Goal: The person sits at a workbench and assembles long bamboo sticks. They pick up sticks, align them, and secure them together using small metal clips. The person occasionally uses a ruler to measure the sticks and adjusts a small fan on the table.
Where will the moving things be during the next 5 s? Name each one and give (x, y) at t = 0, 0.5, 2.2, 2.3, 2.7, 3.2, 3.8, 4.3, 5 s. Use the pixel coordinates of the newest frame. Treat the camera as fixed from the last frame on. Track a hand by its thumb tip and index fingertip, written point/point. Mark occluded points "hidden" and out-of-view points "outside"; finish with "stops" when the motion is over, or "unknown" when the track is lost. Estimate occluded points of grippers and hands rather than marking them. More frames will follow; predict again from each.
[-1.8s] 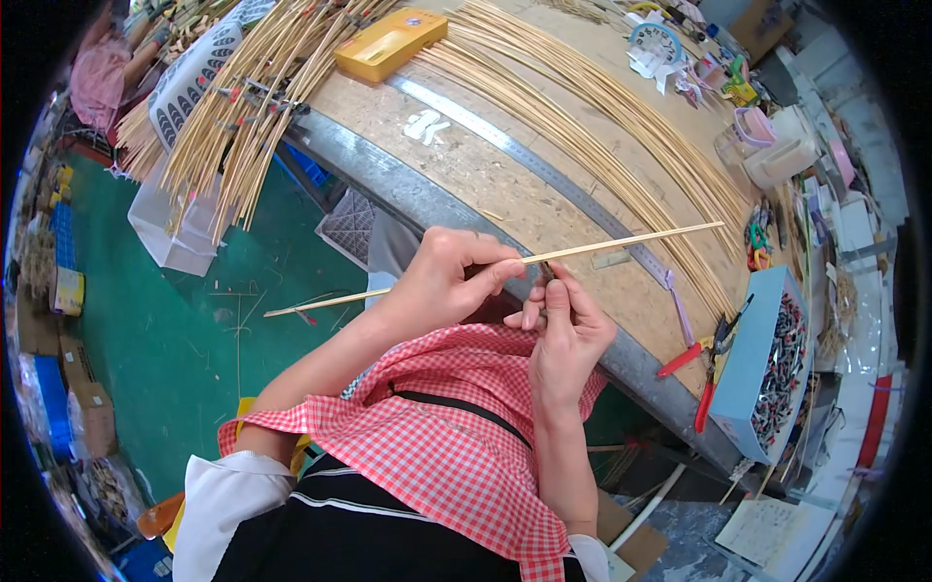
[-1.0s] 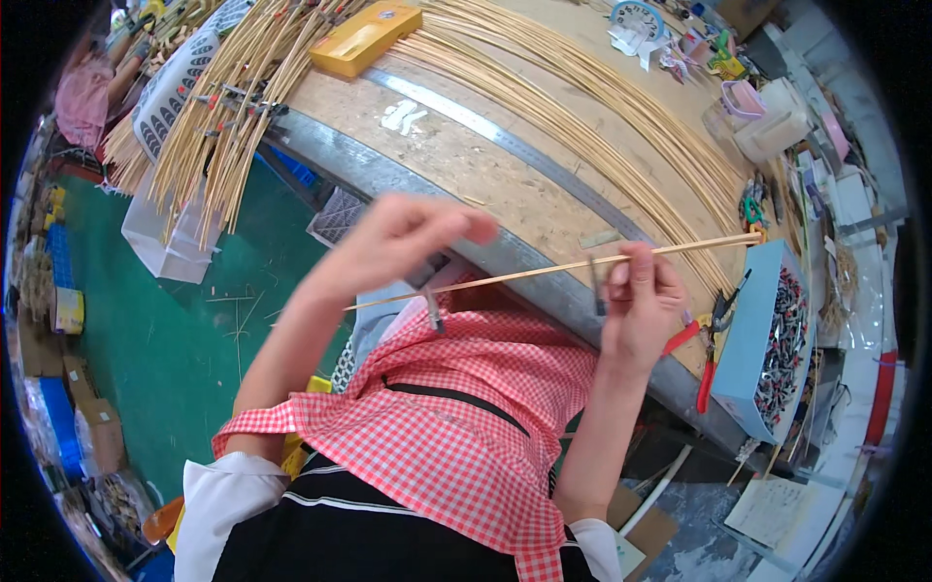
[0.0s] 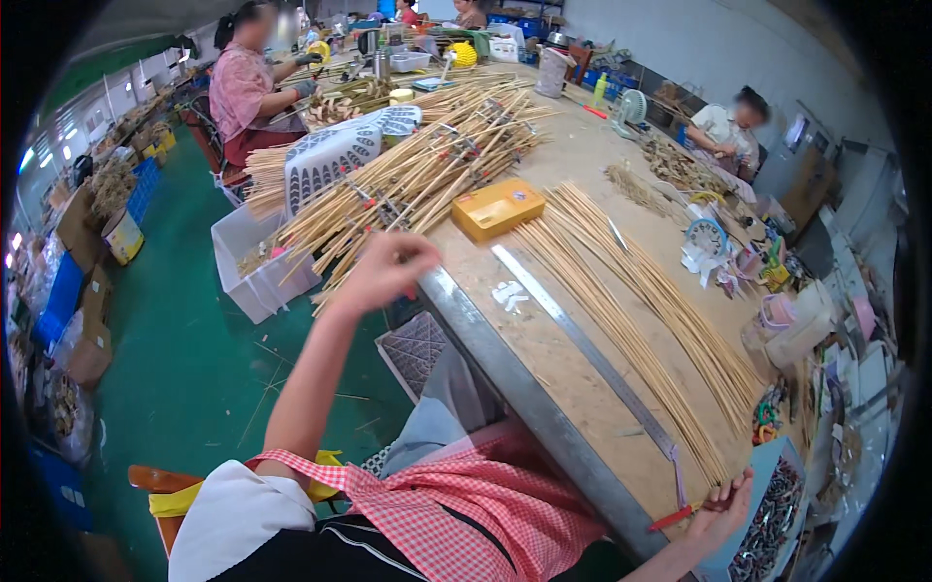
clipped bamboo sticks: (495, 240) (468, 157) hidden hidden hidden hidden hidden hidden hidden
cardboard sheet with blue-patterned border: hidden hidden hidden hidden hidden hidden (587, 575) outside hidden
left hand: (435, 262)/(438, 261) (533, 174)/(533, 147) (579, 491)/(572, 486) (579, 493)/(574, 488) (581, 522)/(579, 515) (581, 529)/(576, 518) (560, 516)/(556, 511) (558, 555)/(562, 552) (602, 524)/(620, 518)
right hand: (751, 483)/(750, 468) (731, 466)/(727, 455) (585, 551)/(575, 552) (598, 551)/(589, 551) (652, 520)/(647, 519) (661, 543)/(658, 545) outside outside (623, 572)/(616, 569)

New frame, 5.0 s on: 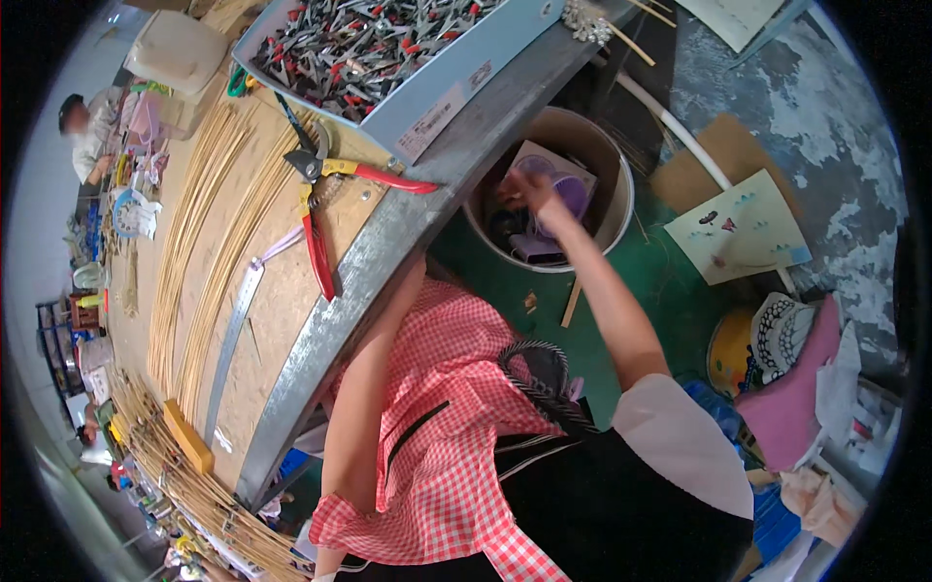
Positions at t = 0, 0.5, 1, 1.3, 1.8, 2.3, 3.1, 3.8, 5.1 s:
cardboard sheet with blue-patterned border: hidden hidden (500, 215) (519, 217) (528, 215) (457, 290) (457, 290) hidden hidden
purple desk fan: (556, 196) (548, 195) (605, 211) (756, 200) hidden hidden (124, 212) (134, 215) (116, 174)
white plug with cable: hidden hidden hidden hidden (589, 351) (576, 338) (276, 443) (136, 440) (100, 176)
left hand: (418, 252)/(408, 228) (426, 250)/(415, 228) (481, 242)/(475, 212) (572, 281)/(577, 251) (564, 329)/(574, 275) (578, 364)/(593, 321) (257, 419)/(277, 436) (130, 434)/(138, 437) (106, 262)/(102, 258)
right hand: (501, 179)/(501, 184) (534, 218)/(529, 215) (642, 206)/(625, 183) (791, 251)/(806, 187) unknown

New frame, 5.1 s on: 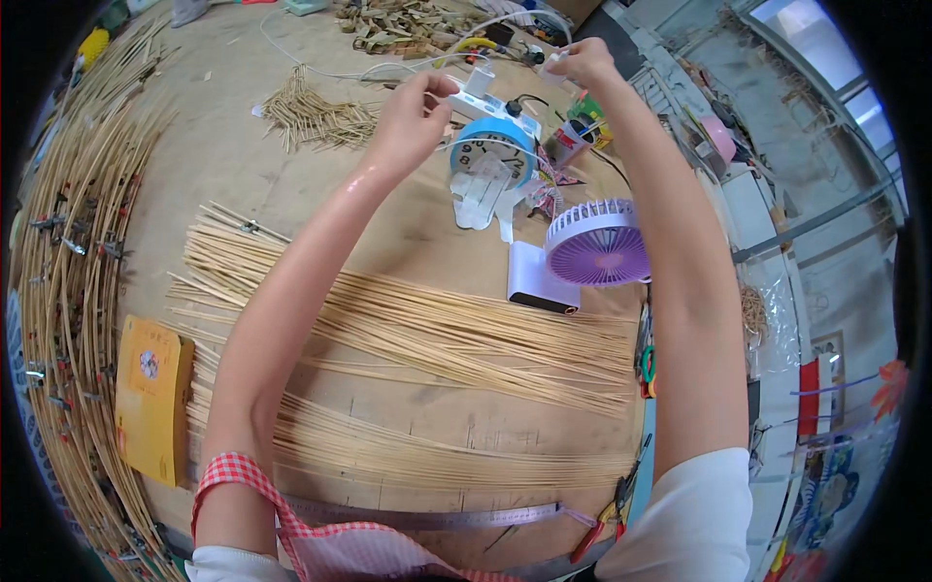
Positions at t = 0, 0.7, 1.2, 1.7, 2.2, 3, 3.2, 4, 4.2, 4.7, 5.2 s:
white plug with cable: (552, 67) (551, 113) (542, 117) (558, 120) hidden hidden hidden hidden hidden hidden hidden
white paper strips: (482, 198) (482, 198) (482, 198) (482, 198) (482, 198) (482, 198) (482, 198) (482, 198) (477, 199) (421, 207) (413, 214)
left hand: (451, 108)/(452, 88) (464, 161)/(471, 120) (466, 161)/(474, 126) (461, 163)/(468, 132) (448, 171)/(456, 141) (414, 147)/(423, 104) (411, 178)/(423, 146) (465, 249)/(475, 224) (448, 256)/(452, 242) (396, 227)/(399, 218) (450, 469)/(459, 453)
right hand: (546, 70)/(561, 58) (557, 107)/(562, 86) (551, 117)/(558, 96) (556, 125)/(560, 99) (547, 120)/(549, 101) (534, 120)/(534, 124) (532, 124)/(531, 130) (520, 119)/(526, 124) (519, 89)/(530, 100) (697, 122)/(694, 115) (599, 467)/(597, 456)

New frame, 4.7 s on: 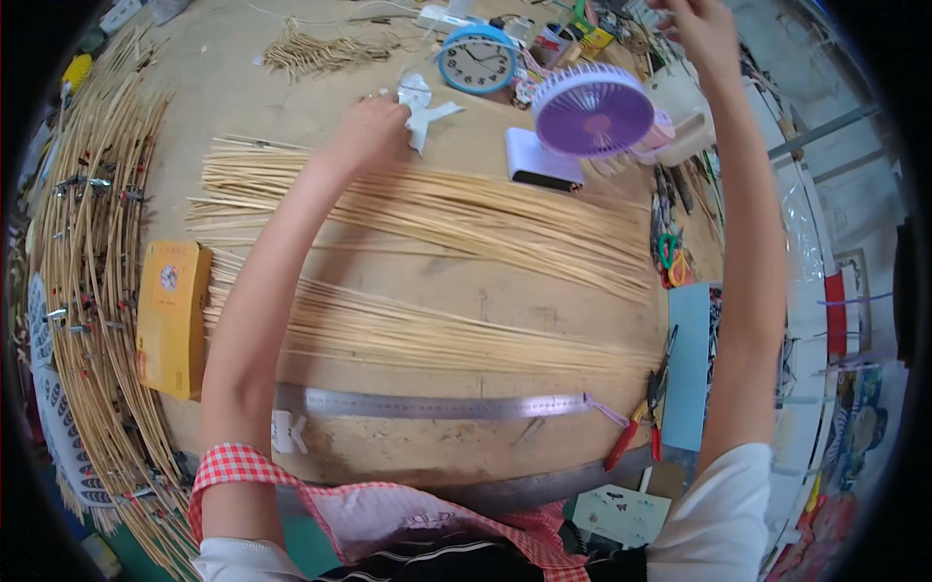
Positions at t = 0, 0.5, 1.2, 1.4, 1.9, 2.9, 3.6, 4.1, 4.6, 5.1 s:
cardboard sheet with blue-patterned border: hidden (614, 508) (595, 451) (580, 439) (575, 430) hidden hidden hidden hidden hidden
left hand: (398, 127)/(400, 120) (460, 338)/(468, 321) (477, 503)/(481, 498) (455, 475)/(460, 471) (449, 473)/(455, 467) (463, 471)/(467, 462) (464, 464)/(468, 458) (459, 466)/(457, 460) (458, 462)/(455, 451) (457, 465)/(453, 450)
right hand: (659, 0)/outside (623, 349)/(620, 339) (573, 487)/(573, 490) (586, 475)/(582, 478) (569, 462)/(572, 463) (584, 405)/(590, 400) (631, 259)/(630, 245) (567, 175)/(575, 159) (570, 176)/(577, 160) (577, 181)/(585, 169)

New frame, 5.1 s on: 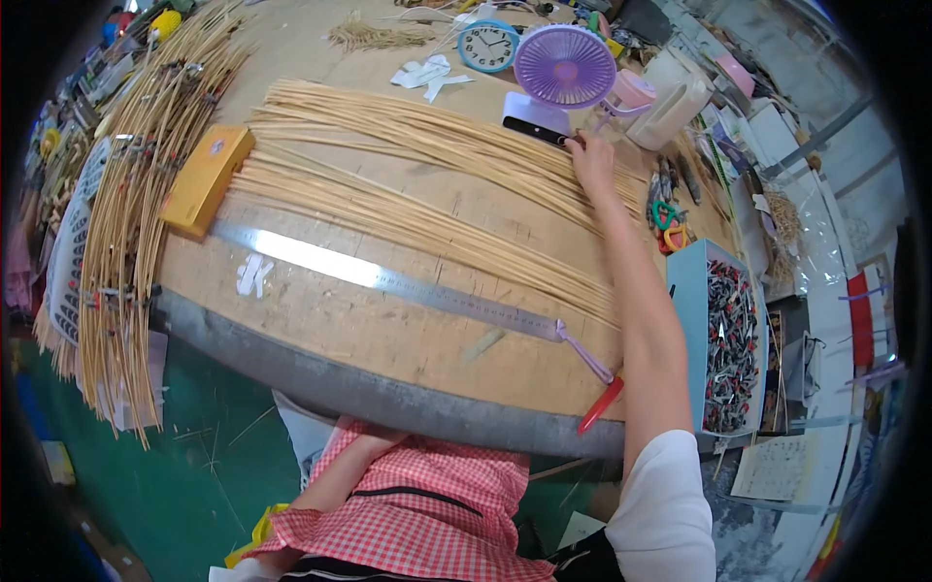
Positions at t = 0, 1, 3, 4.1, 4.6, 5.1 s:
pair of bamboo sticks: hidden hidden (504, 189) (292, 291) (248, 393) (259, 390)
left hand: (423, 421)/(424, 408) (382, 459)/(390, 450) (95, 462)/(76, 427) (208, 414)/(211, 377) (210, 380)/(218, 365) (223, 374)/(229, 358)
right hand: (565, 141)/(574, 134) (486, 240)/(491, 233) (512, 187)/(511, 186) (481, 439)/(486, 438) (435, 452)/(434, 448) (456, 447)/(453, 440)

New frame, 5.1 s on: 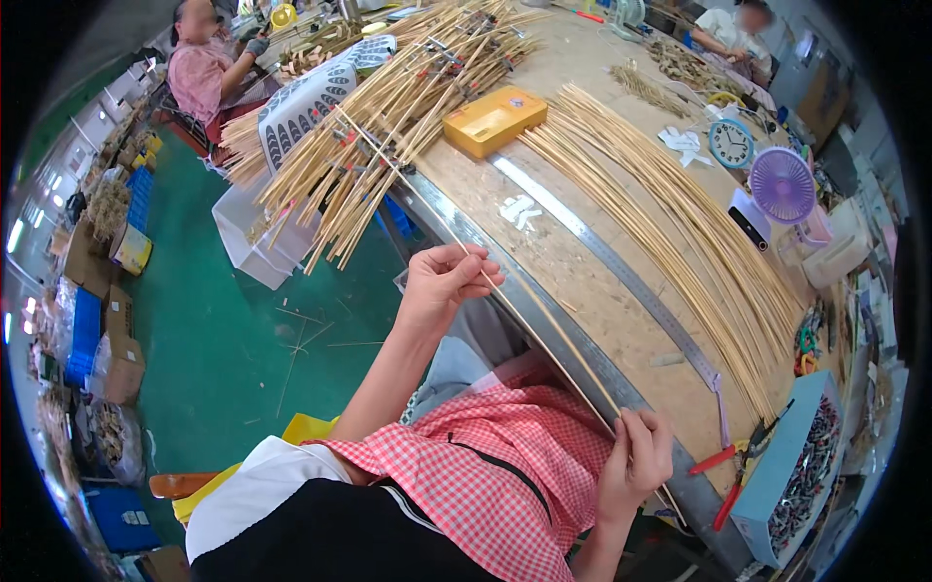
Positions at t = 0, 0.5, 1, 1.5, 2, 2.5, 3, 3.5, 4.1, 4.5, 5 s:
pair of bamboo sticks: (502, 287) (492, 277) (508, 293) (502, 320) (501, 309) (489, 290) (495, 316) (478, 349) (467, 337) (470, 345) (472, 344)
red-handled pruning shears: (744, 454) (744, 454) (744, 454) (744, 454) (744, 454) (744, 454) (744, 454) (744, 454) (767, 456) (815, 505) (794, 519)
left hand: (474, 257)/(483, 251) (493, 276)/(497, 270) (502, 282)/(507, 278) (479, 273)/(482, 273) (488, 279)/(491, 277) (477, 267)/(481, 264) (466, 267)/(469, 268) (430, 265)/(428, 263) (422, 256)/(424, 254) (424, 256)/(423, 257) (429, 265)/(431, 256)
right hand: (621, 424)/(628, 413) (600, 423)/(606, 408) (587, 419)/(592, 407) (677, 349)/(678, 344) (729, 311)/(729, 308) (609, 345)/(614, 331) (544, 402)/(553, 382) (700, 444)/(718, 449) (738, 475)/(748, 479) (787, 519)/(794, 523) (787, 526)/(790, 529)

